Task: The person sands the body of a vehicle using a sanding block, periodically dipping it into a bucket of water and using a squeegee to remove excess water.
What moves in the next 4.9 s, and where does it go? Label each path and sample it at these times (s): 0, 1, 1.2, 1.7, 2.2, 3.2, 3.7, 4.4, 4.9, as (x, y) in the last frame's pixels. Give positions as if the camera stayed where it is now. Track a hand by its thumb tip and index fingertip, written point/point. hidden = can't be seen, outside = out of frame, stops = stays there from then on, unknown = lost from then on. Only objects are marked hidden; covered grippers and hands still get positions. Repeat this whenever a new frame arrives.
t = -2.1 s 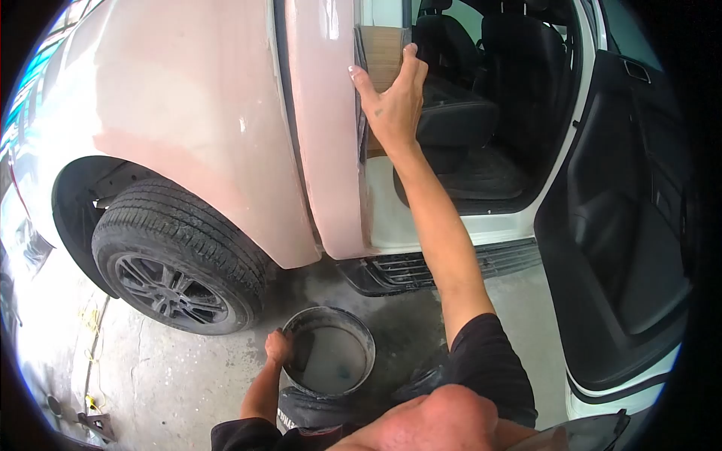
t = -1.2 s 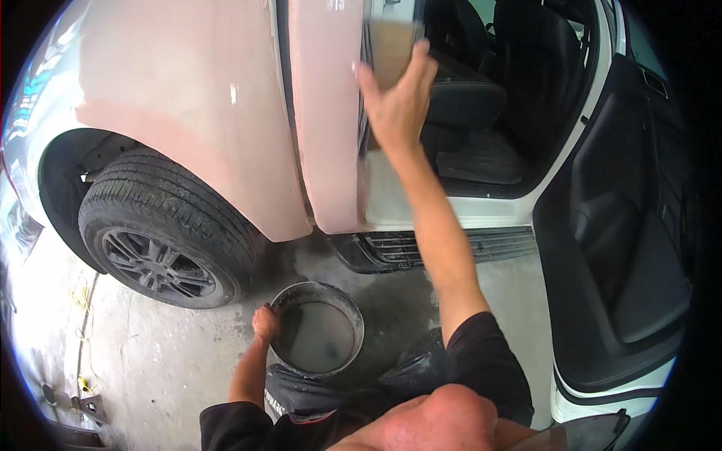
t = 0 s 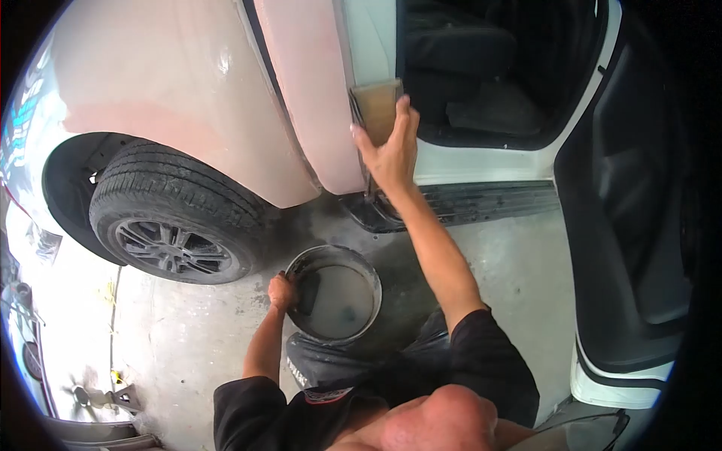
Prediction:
long wooden sanding block with sandpaper: (379, 133) (369, 44) (376, 84) (370, 34) outside (382, 158) (381, 135) (382, 134) (382, 144)
right hand: (353, 130)/(404, 96) (341, 43)/(402, 6) (348, 80)/(404, 46) (340, 21)/outside outside (360, 159)/(405, 128) (358, 137)/(404, 104) (361, 139)/(403, 104) (360, 147)/(402, 115)

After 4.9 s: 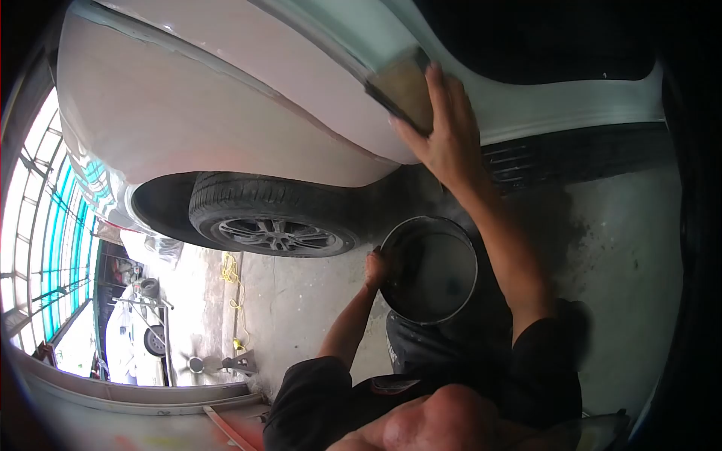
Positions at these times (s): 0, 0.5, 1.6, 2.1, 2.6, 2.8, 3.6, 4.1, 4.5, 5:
long wooden sanding block with sandpaper: (417, 110) (402, 85) outside outside outside (360, 58) (477, 183) (473, 184) (470, 184) (466, 184)
small dark blue-green sponge: (452, 285) (452, 285) (452, 285) (452, 285) (452, 285) (452, 285) (418, 207) (320, 48) (350, 76) (369, 95)
left hand: (392, 248)/(383, 250) (394, 252)/(384, 252) (392, 247)/(383, 249) (393, 251)/(384, 252) (390, 251)/(381, 251) (393, 251)/(379, 239) (431, 280)/(430, 277) (310, 74)/(334, 52) unknown
right hand: (395, 119)/(428, 65) (382, 107)/(418, 41) (264, 6)/outside unknown

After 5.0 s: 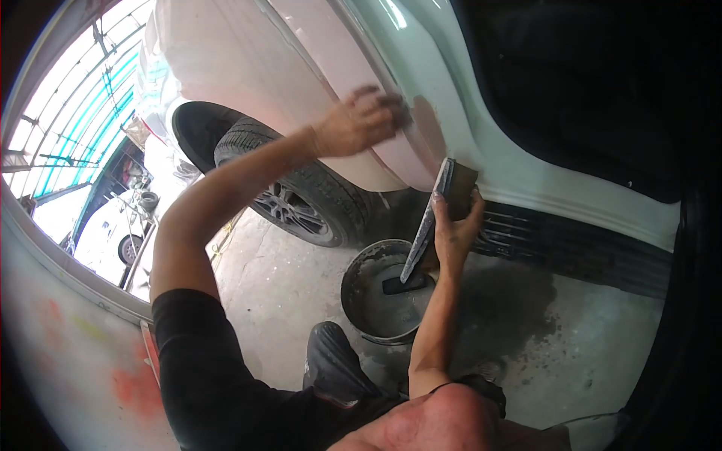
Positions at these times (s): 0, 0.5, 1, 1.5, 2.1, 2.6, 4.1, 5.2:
long wooden sanding block with sandpaper: (441, 216) (438, 221) (441, 215) (421, 129) (413, 116) (408, 121) (402, 97) (416, 121)
small dark blue-green sponge: (397, 113) (403, 310) (403, 310) (403, 310) (403, 310) hidden hidden hidden
left hand: (382, 132)/(406, 122) (373, 86)/(392, 68) (367, 120)/(360, 83) (330, 68)/(302, 31) (327, 69)/(299, 33) unknown
right hand: (436, 195)/(467, 185) (432, 204)/(463, 190) (428, 195)/(476, 181) (397, 138)/(408, 100) (392, 127)/(394, 86) (384, 129)/(388, 88) (383, 113)/(382, 74) (392, 123)/(390, 87)

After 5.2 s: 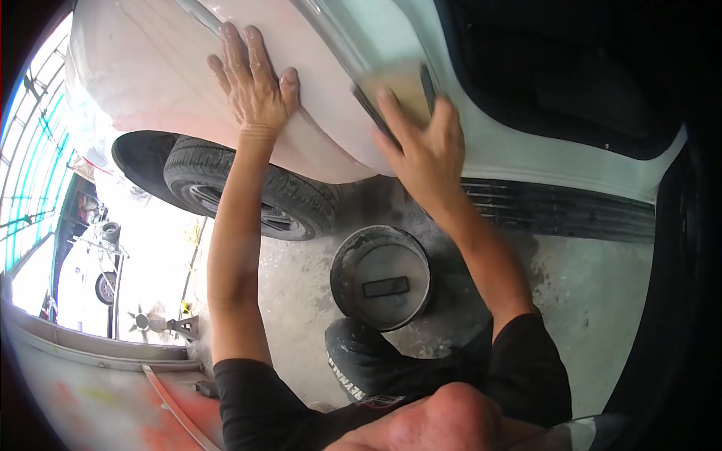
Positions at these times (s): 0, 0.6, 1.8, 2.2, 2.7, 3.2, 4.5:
long wooden sanding block with sandpaper: (408, 122) (378, 67) outside outside outside (447, 226) (497, 312)
left hand: (293, 68)/(248, 27) (295, 68)/(251, 28) (290, 67)/(249, 26) (290, 67)/(250, 28) (291, 67)/(251, 26) outside (398, 260)/(387, 263)
right hand: (376, 124)/(376, 85) (352, 86)/(349, 38) unknown

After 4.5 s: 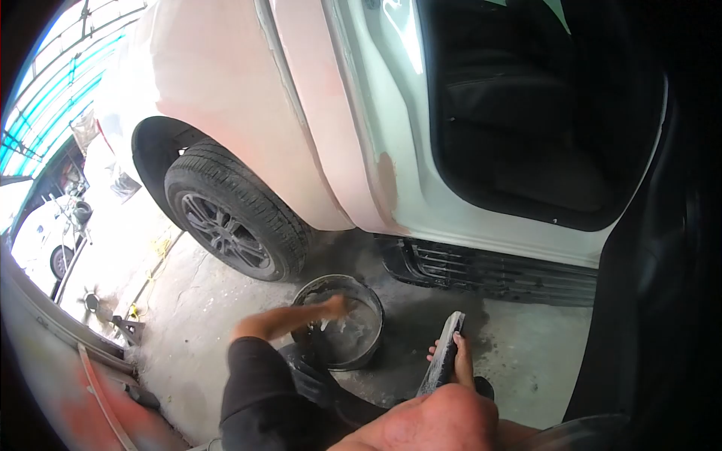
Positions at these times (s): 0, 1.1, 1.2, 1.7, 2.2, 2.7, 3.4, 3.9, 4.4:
long wooden sanding block with sandpaper: (442, 356) (417, 346) (416, 334) (392, 169) (365, 175) (354, 183) (353, 185) (359, 167) (362, 186)
small dark blue-green sponge: (349, 304) (368, 179) (369, 182) hidden hidden hidden (355, 332) stops
left hand: (356, 307)/(345, 310) (361, 199)/(378, 191) (348, 198)/(368, 182) (308, 136)/(299, 99) stops
right hand: (457, 335)/(451, 333) (433, 318)/(413, 322) (431, 307)/(408, 311) (379, 158)/(406, 134) (370, 150)/(371, 143) (355, 154)/(361, 164) (354, 151)/(360, 142) (354, 145)/(363, 134) (360, 164)/(372, 146)

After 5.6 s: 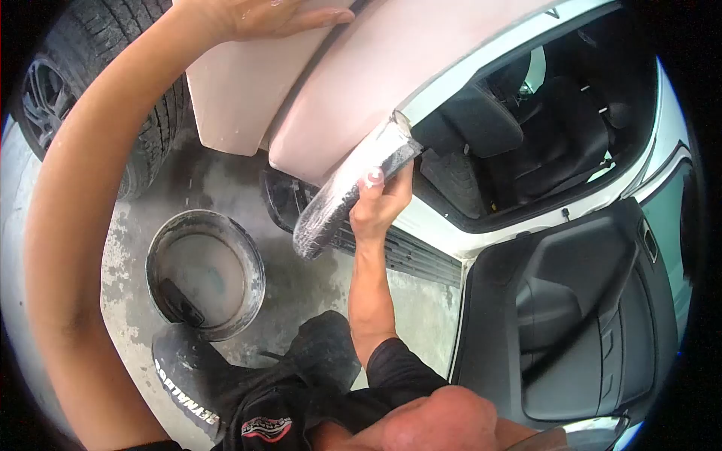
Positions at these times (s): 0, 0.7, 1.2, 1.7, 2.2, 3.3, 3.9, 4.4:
long wooden sanding block with sandpaper: (355, 180) (365, 188) (415, 140) (395, 180) (424, 144) (452, 120) (515, 65) (545, 40)
left hand: (344, 15)/outside (354, 15)/outside (359, 21)/outside (362, 24)/outside (353, 25)/outside (346, 17)/outside (349, 20)/outside (341, 18)/outside
right hand: (385, 159)/(403, 123) (353, 176)/(401, 137) (405, 130)/(448, 95) (374, 161)/(432, 127) (415, 124)/(465, 98) (462, 81)/(499, 66) (546, 25)/(567, 35) (585, 15)/(588, 19)

